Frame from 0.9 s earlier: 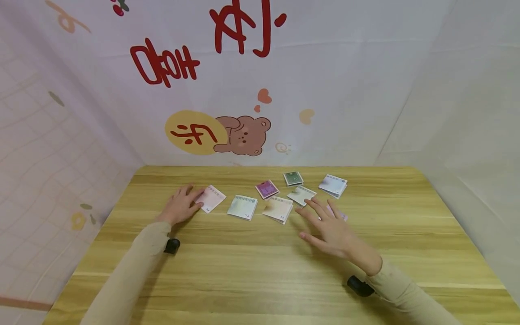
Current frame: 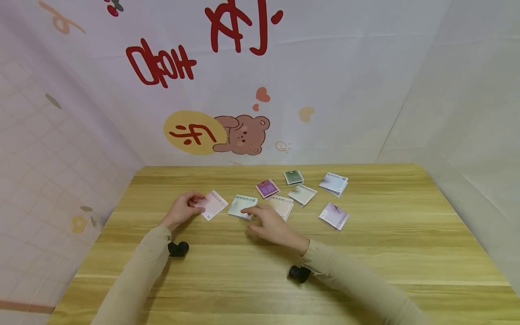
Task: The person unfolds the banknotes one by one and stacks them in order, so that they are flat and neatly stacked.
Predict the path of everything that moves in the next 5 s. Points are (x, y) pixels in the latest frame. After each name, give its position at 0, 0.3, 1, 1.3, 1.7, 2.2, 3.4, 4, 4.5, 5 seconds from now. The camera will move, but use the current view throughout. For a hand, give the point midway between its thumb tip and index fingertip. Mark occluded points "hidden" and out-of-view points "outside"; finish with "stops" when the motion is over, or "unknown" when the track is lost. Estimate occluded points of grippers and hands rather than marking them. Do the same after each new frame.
pink 100 banknote: (212, 205) (212, 205) (212, 206) (212, 206) (220, 207) (233, 204) (274, 228) (283, 231) (290, 230) (293, 226)
left hand: (203, 204) (203, 204) (204, 204) (205, 205) (218, 208) (231, 210) (273, 219) (278, 222) (267, 219) (263, 221)
right hand: (245, 219) (226, 213) (224, 205) (223, 202) (228, 206) (235, 206) (274, 219) (286, 221) (309, 217) (319, 219)

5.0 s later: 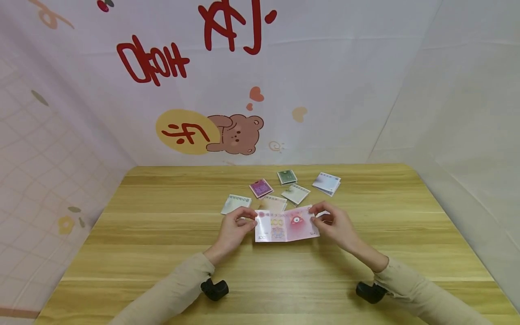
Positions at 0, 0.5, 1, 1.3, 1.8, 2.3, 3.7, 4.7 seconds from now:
pink 100 banknote: (286, 226) (281, 230) (274, 240) (274, 243) (274, 243) stops
left hand: (256, 221) (252, 227) (246, 238) (247, 240) (248, 239) (247, 239) (225, 205) (227, 207)
right hand: (312, 218) (308, 228) (300, 238) (300, 242) (300, 243) (300, 242) (281, 239) (244, 215)

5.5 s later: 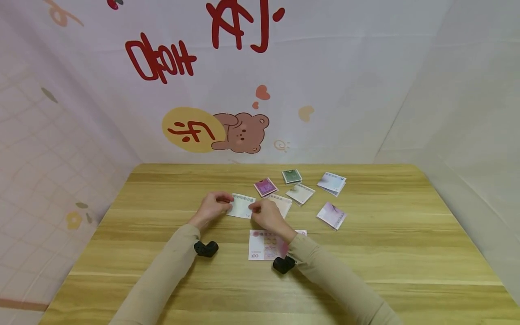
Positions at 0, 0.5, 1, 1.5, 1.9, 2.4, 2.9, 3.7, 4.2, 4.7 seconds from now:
green 50 banknote: (241, 206) (244, 208) (246, 209) (257, 207) (268, 207) (278, 209) (287, 214) (284, 216) (284, 222) (284, 226)
left hand: (232, 204) (236, 205) (238, 204) (248, 202) (259, 202) (269, 210) (283, 218) (283, 212) (276, 213) (266, 215)
right hand: (252, 213) (252, 216) (257, 218) (272, 217) (281, 215) (292, 214) (292, 212) (289, 215) (298, 217) (308, 229)

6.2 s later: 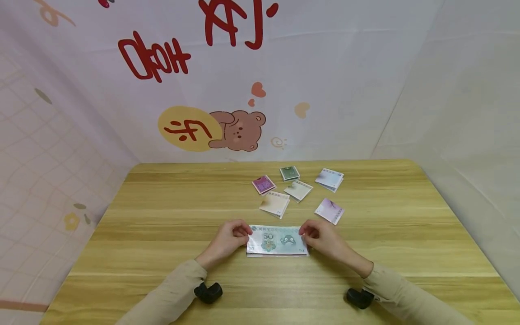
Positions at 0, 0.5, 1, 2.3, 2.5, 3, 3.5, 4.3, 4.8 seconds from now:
left hand: (250, 238) (252, 241) (252, 240) (254, 236) (256, 230) (259, 216) (260, 203) (266, 205) (270, 207)
right hand: (303, 238) (303, 237) (303, 239) (304, 235) (305, 232) (300, 216) (287, 205) (285, 210) (287, 211)

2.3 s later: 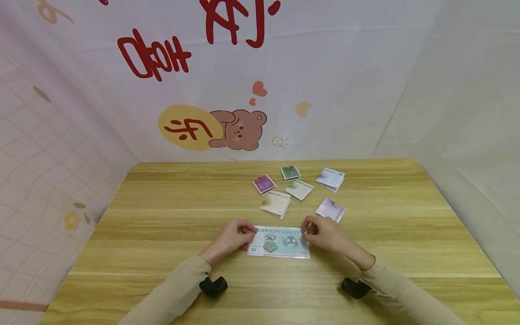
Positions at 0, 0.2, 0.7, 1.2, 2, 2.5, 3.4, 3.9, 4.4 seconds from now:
tan 20 banknote: (275, 204) (275, 204) (275, 204) (275, 203) (276, 207) (278, 207) (284, 215) (290, 214) (291, 216)
left hand: (255, 236) (257, 231) (259, 216) (261, 203) (267, 205) (270, 207) (274, 218) (284, 217) (289, 214)
right hand: (305, 235) (306, 232) (301, 216) (288, 205) (286, 210) (288, 211) (294, 215) (296, 213) (291, 218)

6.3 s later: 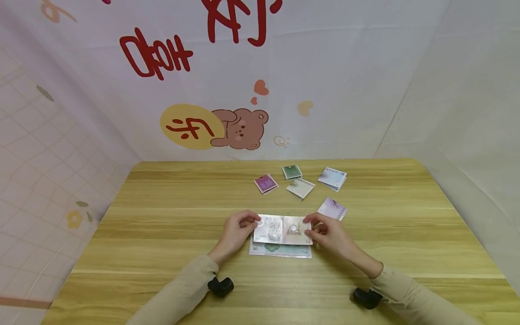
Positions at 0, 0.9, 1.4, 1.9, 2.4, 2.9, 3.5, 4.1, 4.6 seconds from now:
tan 20 banknote: (283, 229) (281, 239) stops
left hand: (259, 224) (258, 233) (258, 233) (258, 234) (258, 236) (256, 237) (256, 236) (264, 221) (277, 210)
right hand: (306, 230) (303, 239) (303, 240) (302, 241) (303, 240) (303, 240) (303, 242) (315, 229) (336, 206)

